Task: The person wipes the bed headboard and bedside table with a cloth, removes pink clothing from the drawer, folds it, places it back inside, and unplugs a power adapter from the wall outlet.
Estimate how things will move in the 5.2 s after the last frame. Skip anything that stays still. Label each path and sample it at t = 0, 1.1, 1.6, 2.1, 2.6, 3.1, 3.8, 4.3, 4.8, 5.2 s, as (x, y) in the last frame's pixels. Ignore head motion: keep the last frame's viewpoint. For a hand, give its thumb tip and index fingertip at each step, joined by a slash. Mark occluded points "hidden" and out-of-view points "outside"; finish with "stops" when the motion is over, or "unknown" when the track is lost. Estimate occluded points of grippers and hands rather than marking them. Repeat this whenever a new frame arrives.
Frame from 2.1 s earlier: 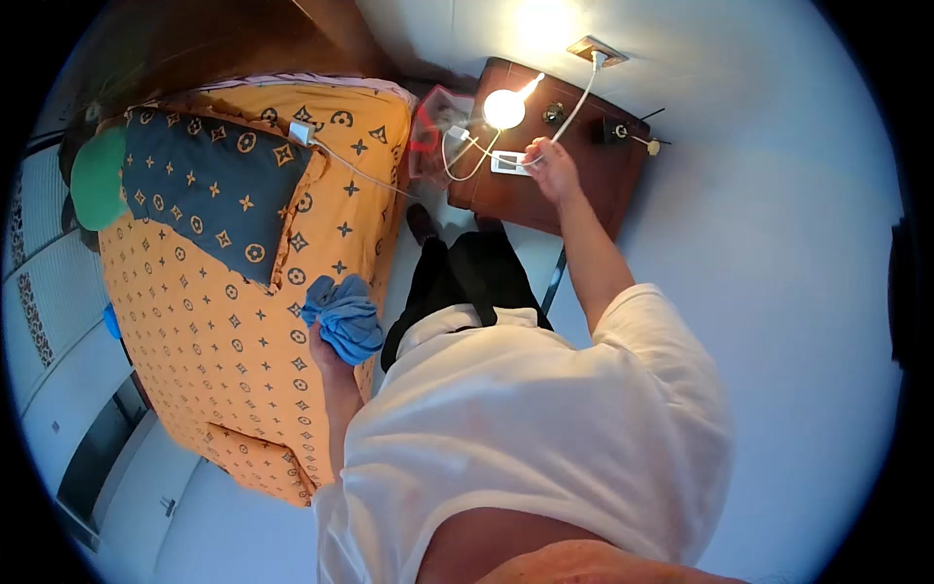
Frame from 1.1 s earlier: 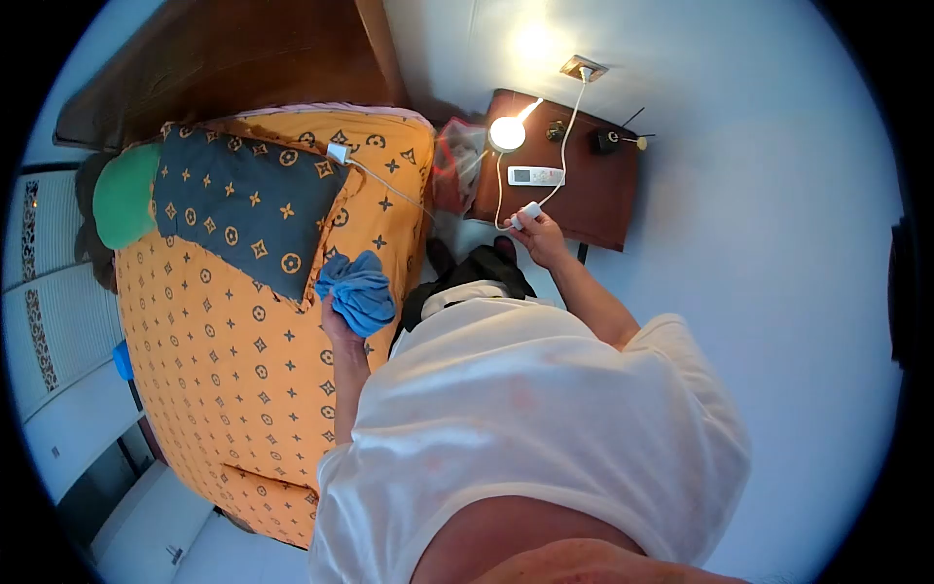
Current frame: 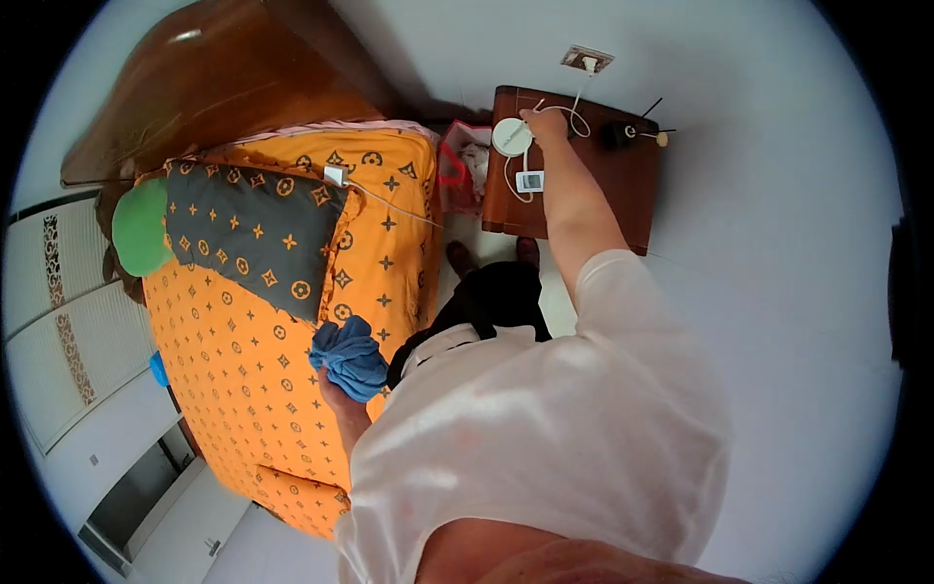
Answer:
blue cloth: (349, 358) (425, 316) (429, 331) (428, 362) (431, 348) (481, 313) (433, 370) (380, 446) (371, 439) (361, 426)
small white corded lamp: (511, 136) (618, 200) stops
left hand: (325, 363)/(336, 340) (396, 318)/(409, 294) (400, 339)/(409, 315) (401, 371)/(410, 346) (405, 355)/(411, 332) (451, 315)/(457, 288) (391, 449)/(388, 411) (370, 462)/(370, 435) (358, 456)/(368, 434) (346, 443)/(358, 421)
right hand: (522, 109)/(540, 117) (645, 204)/(652, 199) (593, 79)/(596, 85) (583, 64)/(571, 73) (578, 124)/(569, 130) (564, 220)/(553, 188) (413, 354)/(395, 365) (365, 338)/(363, 326) (335, 180)/(353, 156) (341, 169)/(346, 168)

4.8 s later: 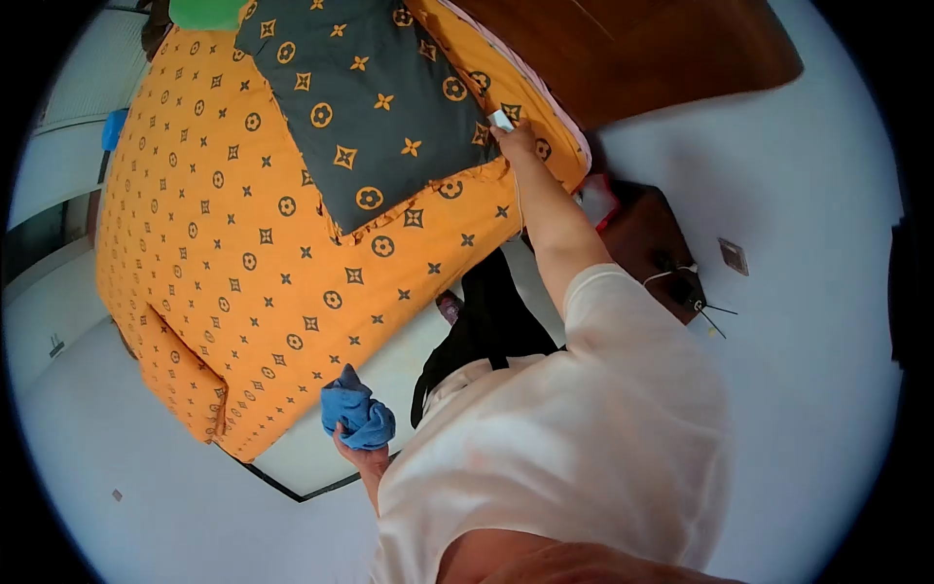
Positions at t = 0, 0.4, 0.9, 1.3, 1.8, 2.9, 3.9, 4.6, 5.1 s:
blue cloth: (356, 410) (360, 397) (359, 379) (404, 367) (489, 361) (486, 362) (480, 339) (413, 397) (372, 437)
white power adapter with cable: (501, 121) (515, 128) (680, 315) (718, 301) (735, 303) (725, 268) stops
dark gray patterned pillow: (372, 105) (372, 105) (372, 105) (372, 105) (372, 105) (372, 105) (372, 105) (372, 105) (345, 83)
left hand: (336, 423)/(351, 401) (337, 410)/(355, 387) (334, 387)/(355, 366) (380, 371)/(403, 353) (468, 368)/(483, 348) (465, 367)/(484, 350) (462, 345)/(472, 326) (393, 410)/(402, 380) (355, 448)/(361, 418)
right hand: (493, 127)/(523, 122) (522, 134)/(520, 133) (683, 314)/(683, 286) (709, 293)/(709, 284) (728, 299)/(728, 286) (718, 265)/(716, 268) (723, 263)/(722, 268) (634, 220)/(658, 207) (468, 151)/(499, 128)

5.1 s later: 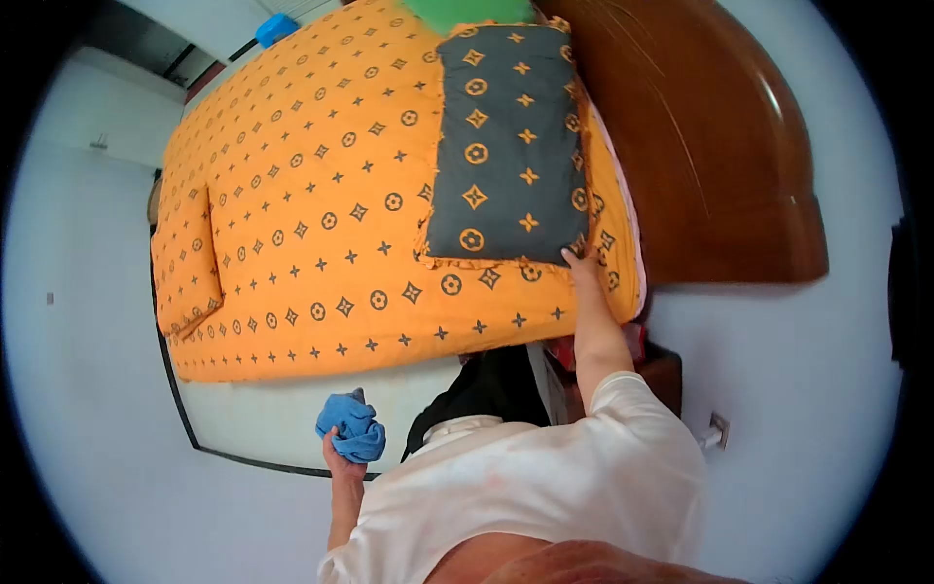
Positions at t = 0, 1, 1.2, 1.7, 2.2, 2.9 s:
blue cloth: (352, 426) (370, 403) (342, 433) (283, 472) (252, 493) (243, 506)
dark gray patterned pillow: (508, 143) (531, 162) stops
left hand: (333, 425)/(352, 406) (350, 408)/(364, 390) (322, 440)/(336, 418) unknown
right hand: (563, 251)/(591, 247) (683, 425)/(642, 393) outside unknown

